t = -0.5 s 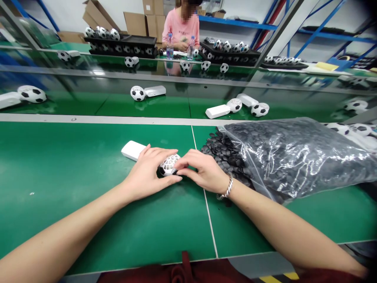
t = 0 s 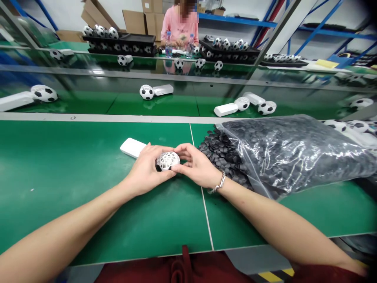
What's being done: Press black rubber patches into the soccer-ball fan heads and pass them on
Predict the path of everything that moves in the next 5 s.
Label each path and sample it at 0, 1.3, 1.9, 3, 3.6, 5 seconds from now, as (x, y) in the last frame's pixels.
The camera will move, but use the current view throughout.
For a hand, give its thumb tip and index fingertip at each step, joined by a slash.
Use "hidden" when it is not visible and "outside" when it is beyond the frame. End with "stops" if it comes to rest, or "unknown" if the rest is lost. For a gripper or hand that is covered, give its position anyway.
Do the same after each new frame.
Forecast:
white soccer-ball handheld fan: (156, 157) (165, 158) (165, 160) (166, 160) (169, 160) (169, 160)
black rubber patch: hidden (158, 176) (158, 178) (159, 178) (159, 178) (150, 169)
black rubber patch: hidden hidden hidden (173, 178) (173, 177) (161, 177)
left hand: (176, 172)/(175, 153) (166, 182)/(174, 154) (167, 183)/(176, 157) (173, 184)/(177, 159) (174, 183)/(178, 163) (167, 182)/(172, 159)
right hand: (172, 169)/(174, 154) (191, 161)/(186, 164) (185, 165)/(181, 167) (176, 177)/(176, 177) (184, 170)/(188, 165) (179, 170)/(175, 169)

